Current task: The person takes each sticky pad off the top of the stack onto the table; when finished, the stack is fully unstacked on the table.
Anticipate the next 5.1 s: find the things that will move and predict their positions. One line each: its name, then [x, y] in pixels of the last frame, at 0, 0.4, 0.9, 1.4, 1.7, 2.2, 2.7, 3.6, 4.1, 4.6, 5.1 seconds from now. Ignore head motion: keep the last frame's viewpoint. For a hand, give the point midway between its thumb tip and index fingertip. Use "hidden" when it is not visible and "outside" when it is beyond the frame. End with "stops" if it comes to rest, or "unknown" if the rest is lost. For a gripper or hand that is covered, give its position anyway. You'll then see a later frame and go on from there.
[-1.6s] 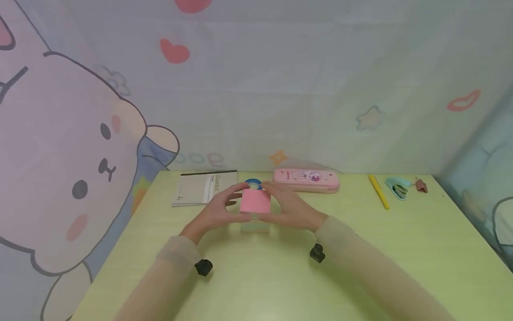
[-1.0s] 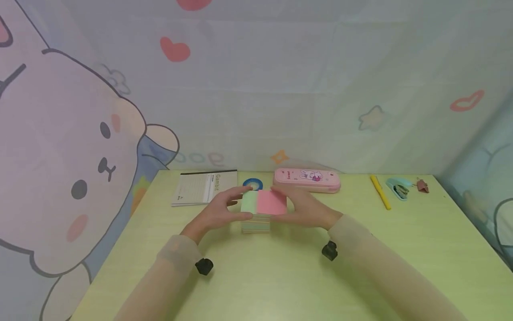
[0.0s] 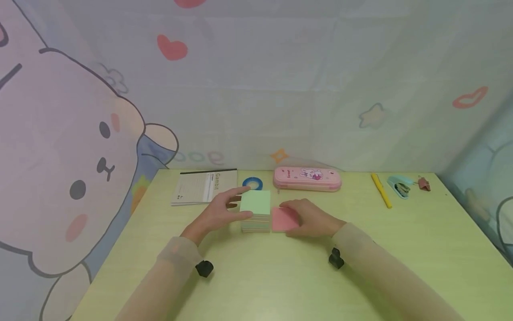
green sticky pad: [256, 202] [256, 202] [256, 202] [256, 203] [285, 204] [314, 217] [313, 220] stops
green sticky pad: hidden hidden hidden hidden [256, 205] [256, 205] [256, 205] [256, 205] [255, 205] [305, 207] [345, 217]
right hand: [280, 216] [280, 216] [264, 201] [254, 200] [275, 202] [305, 213] [303, 215] [290, 209] [249, 204] [293, 204] [334, 213]

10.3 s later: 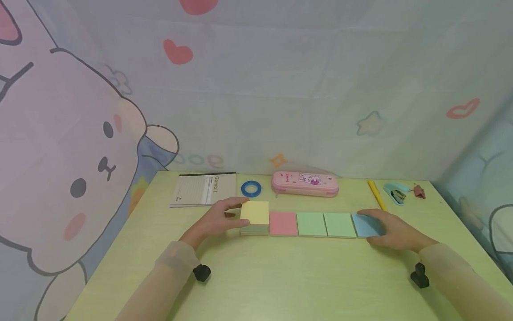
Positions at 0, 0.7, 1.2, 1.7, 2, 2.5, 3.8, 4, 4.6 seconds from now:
yellow sticky pad: [255, 212] [255, 212] [255, 212] [268, 213] [281, 221] [281, 245] [259, 254] [255, 253] [254, 252]
right hand: [354, 221] [298, 202] [257, 210] [266, 213] [279, 219] [279, 243] [267, 253] stops

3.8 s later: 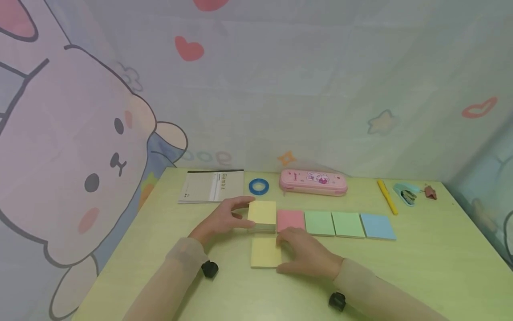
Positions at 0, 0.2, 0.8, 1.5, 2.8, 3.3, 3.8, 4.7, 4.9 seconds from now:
yellow sticky pad: [262, 212] [262, 212] [262, 212] [262, 212] [302, 243] [298, 254] stops
right hand: [275, 251] [272, 251] [272, 252] [269, 210] [299, 241] [295, 251] [292, 250] [287, 232] [279, 220]

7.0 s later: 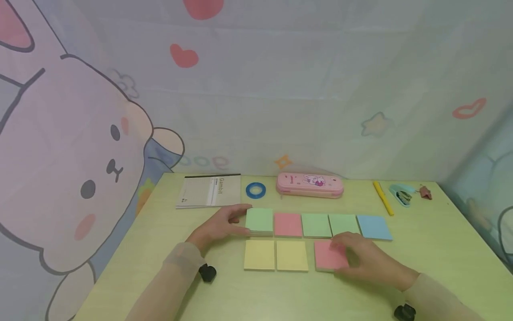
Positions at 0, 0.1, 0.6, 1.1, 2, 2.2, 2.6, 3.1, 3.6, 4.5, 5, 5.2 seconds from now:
green sticky pad: [260, 219] [260, 219] [260, 219] [260, 219] [260, 219] [260, 219] [260, 219] [259, 219] [265, 220] [339, 237] [361, 257] [360, 259]
right hand: [324, 252] [324, 255] [320, 253] [320, 254] [320, 254] [318, 243] [285, 220] [261, 216] [266, 217] [334, 233] [353, 251] [352, 254]

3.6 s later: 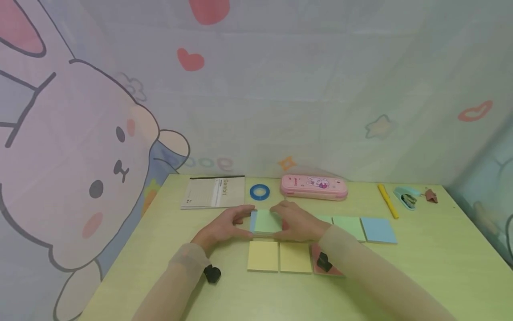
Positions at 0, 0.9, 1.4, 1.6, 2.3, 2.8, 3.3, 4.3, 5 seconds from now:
green sticky pad: [269, 221] [343, 239] [364, 259] stops
blue sticky pad: [253, 222] [253, 222] [253, 222] [253, 222] [253, 222] [253, 222] [253, 222] [263, 223] [265, 221]
right hand: [269, 219] [338, 235] [357, 253] [356, 256] [355, 255] [354, 253] [316, 223] [263, 219] [265, 219]

